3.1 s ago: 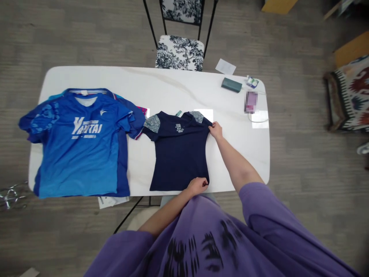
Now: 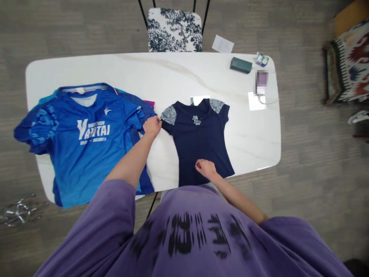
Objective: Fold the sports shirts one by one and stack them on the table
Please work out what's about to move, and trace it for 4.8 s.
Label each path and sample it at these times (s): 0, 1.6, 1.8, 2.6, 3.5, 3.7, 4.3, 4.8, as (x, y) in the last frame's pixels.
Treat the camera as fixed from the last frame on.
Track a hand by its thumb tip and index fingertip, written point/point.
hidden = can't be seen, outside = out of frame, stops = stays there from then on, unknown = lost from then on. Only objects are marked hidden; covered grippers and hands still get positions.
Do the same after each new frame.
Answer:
navy T-shirt with gray patterned shoulders: (199, 142) (217, 142) (218, 140) (225, 146) (216, 145) (215, 144) (213, 149) (214, 150)
left hand: (161, 124)/(160, 123) (212, 118)/(210, 113) unknown
right hand: (197, 166)/(197, 167) (224, 179)/(223, 178) (223, 177)/(221, 176) (246, 174)/(245, 173) (222, 184)/(220, 183) (220, 182)/(219, 180) (223, 180)/(221, 178) (233, 188)/(229, 187)

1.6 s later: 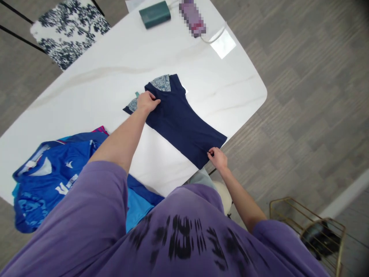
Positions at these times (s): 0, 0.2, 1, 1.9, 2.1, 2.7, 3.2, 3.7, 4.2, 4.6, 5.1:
navy T-shirt with gray patterned shoulders: (180, 123) (179, 121) (183, 125) (176, 128) (175, 128) (177, 133) (175, 131) (175, 132) (179, 142) (166, 130) (164, 120)
right hand: (210, 154)/(209, 153) (208, 152)/(207, 152) (232, 133)/(231, 132) (211, 160)/(209, 159) (208, 158)/(207, 157) (209, 156)/(207, 154) (222, 157)/(219, 157) (220, 161)/(218, 161) (227, 174)/(224, 174) (187, 131)/(186, 130) (151, 92)/(151, 92)

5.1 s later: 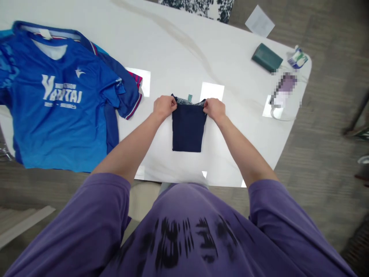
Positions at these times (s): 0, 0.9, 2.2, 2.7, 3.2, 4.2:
navy T-shirt with gray patterned shoulders: (189, 126) (186, 131) (262, 160) (255, 160) stops
blue Yantai Marathon T-shirt: (59, 104) (59, 104) (59, 104) (59, 104) (59, 104) (57, 116)
left hand: (175, 107)/(175, 106) (171, 118)/(169, 115) (261, 186)/(266, 173) (235, 189)/(231, 177) (113, 181)/(113, 176) (67, 181)/(72, 181)
right hand: (206, 109)/(205, 108) (200, 121)/(204, 118) (280, 172)/(282, 170) (266, 184)/(264, 180) (181, 184)/(180, 181) (78, 88)/(88, 90)

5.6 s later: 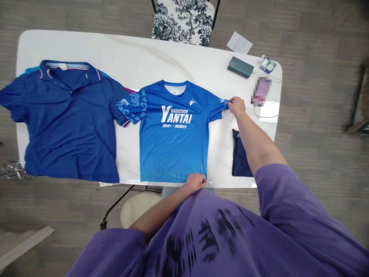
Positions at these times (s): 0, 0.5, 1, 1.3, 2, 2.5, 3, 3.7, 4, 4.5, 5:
blue Yantai Marathon T-shirt: (175, 131) (185, 132) (178, 135) (178, 135) (179, 136) (179, 136) (183, 136) (197, 135) (198, 135) stops
left hand: (204, 183)/(205, 183) (203, 175)/(202, 172) (143, 164)/(147, 152) (130, 140)/(131, 132) (120, 109)/(117, 105) (117, 107)/(116, 105) (137, 94)/(135, 91) (194, 116)/(194, 111) (201, 118)/(202, 114) (242, 115)/(247, 115) (241, 114)/(242, 113)
right hand: (227, 100)/(230, 101) (223, 122)/(225, 118) (184, 175)/(185, 165) (167, 173)/(169, 168) (138, 184)/(143, 180) (141, 183)/(142, 180) (159, 194)/(158, 192) (190, 184)/(190, 181) (197, 184)/(196, 180) (228, 186)/(228, 184) (227, 185)/(225, 184)

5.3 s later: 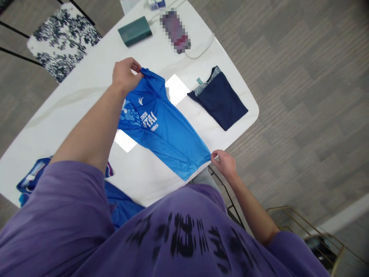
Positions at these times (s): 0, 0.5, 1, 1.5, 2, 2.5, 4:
blue Yantai Marathon T-shirt: (161, 127) (149, 132) (149, 138) (152, 144) (152, 150) (158, 178) (140, 136)
left hand: (146, 74)/(137, 71) (118, 109)/(112, 108) (146, 129)/(144, 122) (176, 186)/(177, 182) (181, 196)/(182, 190) (181, 230)/(184, 225) (109, 137)/(108, 139)
right hand: (213, 156)/(212, 156) (188, 172)/(189, 171) (186, 169)/(187, 166) (201, 172)/(197, 170) (201, 178)/(200, 176) (209, 207)/(206, 204) (125, 115)/(128, 112)

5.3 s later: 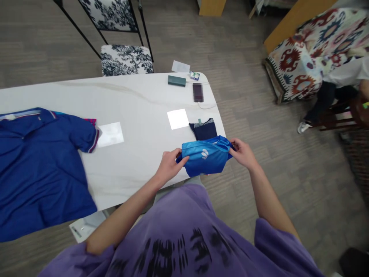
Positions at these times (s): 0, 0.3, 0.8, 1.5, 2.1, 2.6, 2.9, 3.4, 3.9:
blue Yantai Marathon T-shirt: (206, 156) (211, 135) (211, 134) (197, 131) stops
dark blue polo shirt with striped trim: (37, 169) (37, 169) (37, 169) (37, 169) (37, 169) (37, 175) (40, 173) (80, 163) (135, 143)
left hand: (188, 157)/(184, 158) (203, 128)/(198, 124) (210, 144)/(211, 132) (99, 192)/(97, 189) (47, 221)/(49, 219) (44, 226)/(50, 225) (59, 222)/(63, 222) (121, 193)/(123, 194) (179, 166)/(180, 167)
right hand: (227, 148)/(226, 146) (223, 123)/(224, 118) (219, 139)/(216, 131) (157, 167)/(157, 167) (57, 149)/(64, 144) (54, 137)/(58, 134) (66, 128)/(70, 127) (118, 112)/(120, 111) (173, 98)/(176, 98)

